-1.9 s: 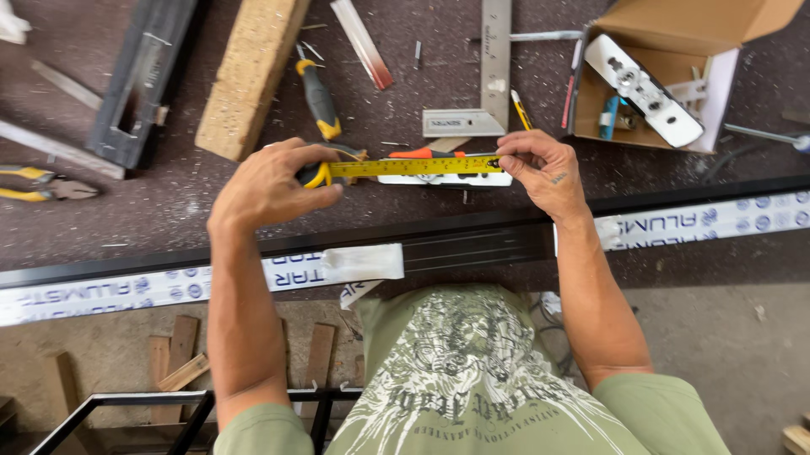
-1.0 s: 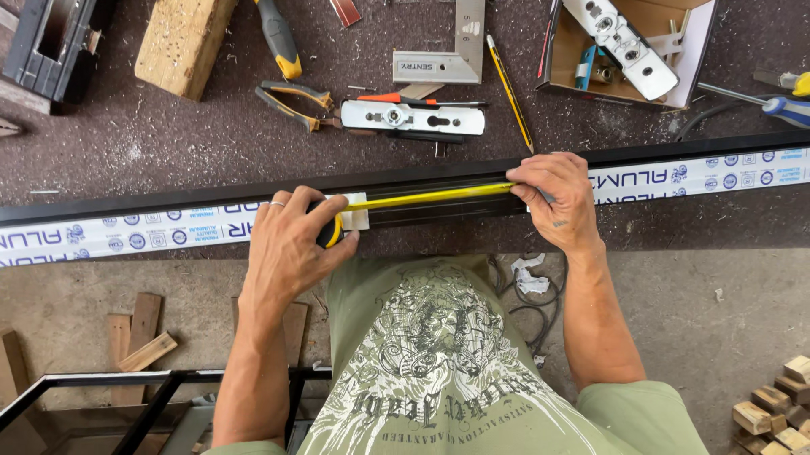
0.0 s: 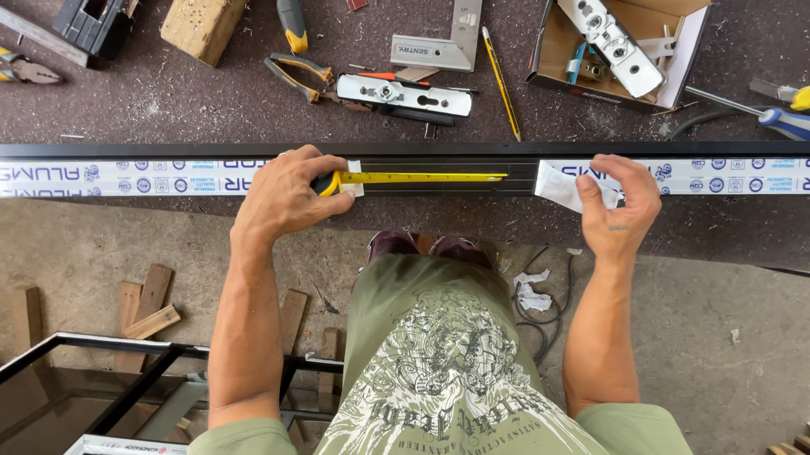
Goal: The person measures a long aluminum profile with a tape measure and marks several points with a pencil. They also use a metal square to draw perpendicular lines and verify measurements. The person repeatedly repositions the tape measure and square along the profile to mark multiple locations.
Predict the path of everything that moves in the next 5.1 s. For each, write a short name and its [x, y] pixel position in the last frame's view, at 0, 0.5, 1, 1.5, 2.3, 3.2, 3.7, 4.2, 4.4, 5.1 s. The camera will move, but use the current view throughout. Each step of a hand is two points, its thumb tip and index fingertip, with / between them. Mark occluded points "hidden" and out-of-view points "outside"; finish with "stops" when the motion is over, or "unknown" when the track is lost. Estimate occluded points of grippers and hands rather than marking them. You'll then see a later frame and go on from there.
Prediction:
yellow and black pencil: [501, 83] [501, 83] [501, 83] [501, 83] [496, 78] [565, 157] [566, 222] [545, 222] [545, 221] [448, 225]
right hand: [578, 174]/[597, 164] [498, 181]/[510, 168] [484, 183]/[497, 171] [480, 180]/[493, 168] [494, 124]/[515, 102] [553, 228]/[537, 197] [521, 194]/[524, 188] [507, 190]/[511, 185] [507, 191]/[511, 186] [410, 200]/[412, 194]

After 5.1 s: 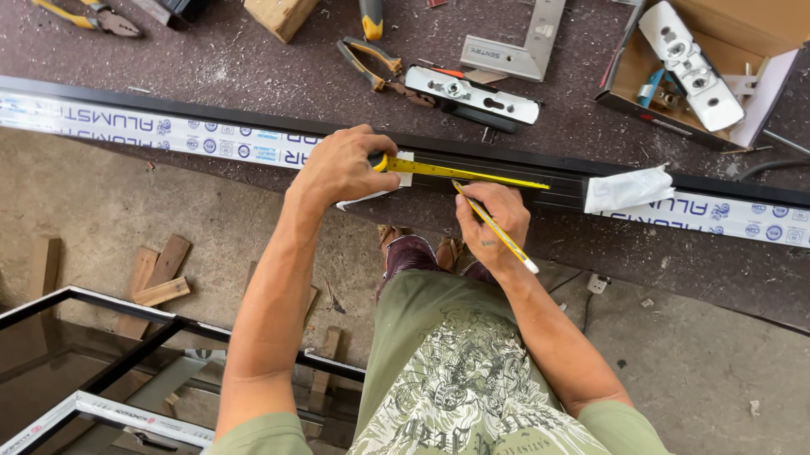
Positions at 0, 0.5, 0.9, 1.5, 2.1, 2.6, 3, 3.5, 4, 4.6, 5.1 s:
yellow and black tape measure: [381, 162] [385, 164] [385, 165] [375, 160] [338, 118] [351, 69] [375, 53] [375, 66] stops
yellow and black pencil: [495, 226] [499, 224] [501, 227] [607, 229] [608, 233] [634, 167] [584, 132] [572, 130] [558, 135] stops
left hand: [394, 182]/[391, 156] [396, 186]/[393, 159] [397, 186]/[392, 160] [389, 180]/[385, 153] [361, 132]/[356, 102] [378, 78]/[380, 61] [399, 65]/[404, 51] [393, 74]/[398, 60] [388, 78]/[393, 66] stops
right hand: [459, 196]/[464, 190] [462, 195]/[465, 189] [464, 200]/[467, 194] [575, 200]/[587, 180] [569, 208]/[592, 181] [592, 129]/[607, 104] [551, 100]/[557, 78] [540, 102]/[544, 85] [527, 113]/[537, 90] [518, 134]/[535, 90] [519, 136]/[531, 97]

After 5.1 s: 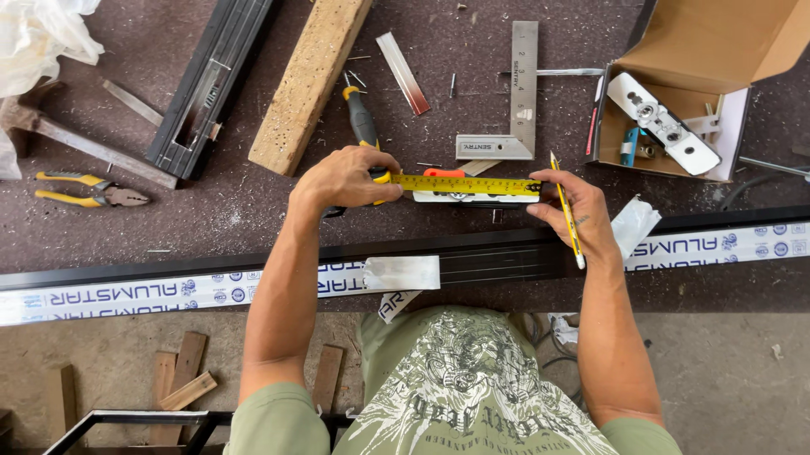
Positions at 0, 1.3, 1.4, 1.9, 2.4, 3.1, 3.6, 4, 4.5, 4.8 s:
yellow and black tape measure: [381, 181] [380, 183] [379, 183] [380, 183] [380, 183] [378, 185] [377, 186] [376, 201] [419, 265] [422, 273]
yellow and black pencil: [567, 211] [566, 211] [567, 211] [566, 210] [566, 211] [566, 210] [563, 210] [631, 217] [625, 270] [621, 269]
left hand: [397, 194]/[396, 173] [396, 200]/[392, 178] [395, 200]/[390, 178] [395, 200]/[391, 178] [394, 201]/[390, 177] [397, 202]/[392, 178] [394, 202]/[389, 178] [398, 216]/[393, 186] [443, 278]/[432, 249] [445, 283]/[434, 253]
right hand: [527, 209]/[531, 174] [528, 209]/[533, 177] [527, 210]/[533, 177] [527, 211]/[534, 178] [527, 211]/[533, 177] [527, 211]/[533, 176] [524, 209]/[531, 171] [581, 205]/[600, 160] [592, 247]/[598, 230] [590, 247]/[594, 232]

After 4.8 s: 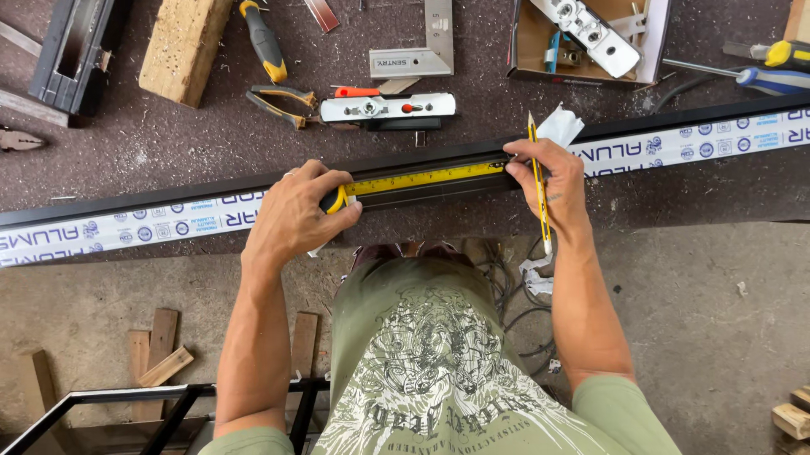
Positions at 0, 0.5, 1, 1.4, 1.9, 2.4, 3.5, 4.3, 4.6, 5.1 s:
yellow and black tape measure: [334, 200] [343, 207] [348, 208] [351, 210] [351, 214] [350, 209] [345, 210] [350, 209] [353, 206] [358, 205]
yellow and black pencil: [539, 183] [538, 185] [537, 182] [539, 180] [539, 185] [562, 190] [567, 209] [580, 216] [506, 252] [446, 219]
left hand: [356, 207]/[347, 180] [360, 208]/[349, 182] [368, 207]/[354, 179] [371, 212]/[358, 179] [368, 212]/[358, 184] [368, 210]/[356, 183] [364, 215]/[350, 184] [365, 212]/[353, 184] [372, 208]/[358, 182] [377, 207]/[364, 176]
right hand: [510, 164]/[510, 146] [504, 162]/[506, 149] [507, 161]/[511, 149] [509, 160]/[515, 153] [507, 164]/[512, 153] [525, 156]/[530, 136] [524, 178]/[529, 175] [537, 185]/[540, 176] [458, 227]/[462, 220] [400, 202]/[406, 196]

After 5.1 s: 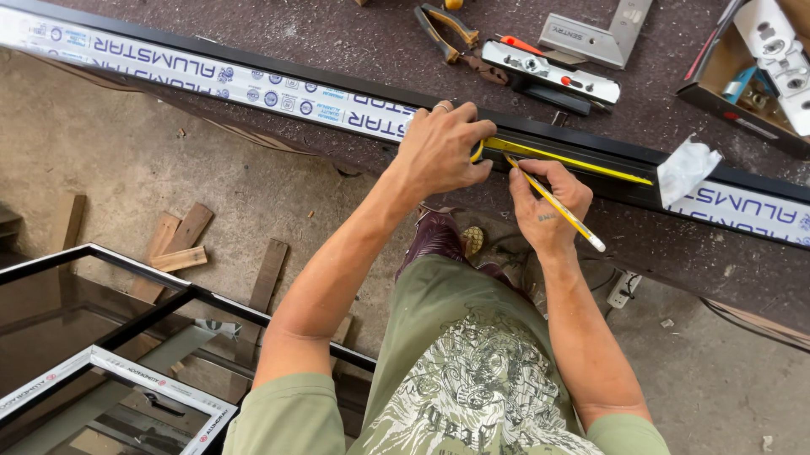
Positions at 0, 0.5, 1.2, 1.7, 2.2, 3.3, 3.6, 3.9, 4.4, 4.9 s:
yellow and black tape measure: [478, 149] [480, 151] [472, 148] [435, 116] [332, 124] [374, 52] [356, 52] stops
yellow and black pencil: [554, 202] [554, 201] [649, 280] [702, 312] [642, 272] [645, 246] [640, 241] [651, 249] [621, 262] [530, 241]
metal try square: [621, 30] [621, 30] [621, 30] [621, 30] [621, 30] [621, 30] [621, 30] [621, 11] [601, 53] [511, 174]
left hand: [487, 164]/[490, 129] [487, 167]/[490, 130] [485, 167]/[485, 131] [458, 110]/[454, 88] [331, 92]/[334, 72] [402, 52]/outside outside [573, 55]/[600, 12] [520, 127]/[547, 81] [427, 160]/[435, 120]
right hand: [514, 168]/[524, 163] [514, 168]/[522, 163] [625, 242]/[634, 230] [681, 276]/[652, 274] [611, 239]/[599, 242] [598, 213]/[598, 213] [597, 208]/[597, 208] [613, 208]/[606, 209] [581, 244]/[567, 218] [494, 223]/[488, 218]

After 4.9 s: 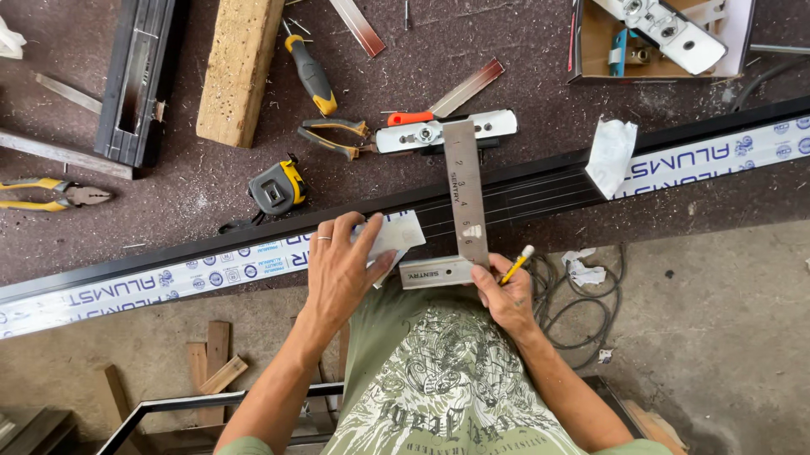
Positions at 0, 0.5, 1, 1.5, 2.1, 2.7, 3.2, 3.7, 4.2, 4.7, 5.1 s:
yellow and black pencil: [514, 268] [489, 249] [490, 243] [581, 276] [508, 266] [537, 297] [618, 291] [651, 267] [632, 242] [623, 240] [617, 240]
metal try square: [467, 209] [434, 203] [434, 191] [434, 192] [434, 192] [435, 192] [467, 183] [515, 169] stops
left hand: [389, 253]/[376, 219] [338, 263]/[318, 209] [430, 276]/[445, 215] [432, 276]/[446, 216] [431, 276]/[444, 216] [431, 277]/[445, 217] [464, 270]/[480, 206] [522, 257]/[544, 189] stops
right hand: [475, 268]/[467, 263] [453, 258]/[443, 256] [451, 253]/[443, 250] [583, 268]/[520, 260] [473, 234]/[480, 222] [494, 262]/[496, 255] [583, 258]/[585, 250] [609, 238]/[608, 229] [588, 210]/[597, 201] [582, 209]/[591, 198] [577, 210]/[587, 198]

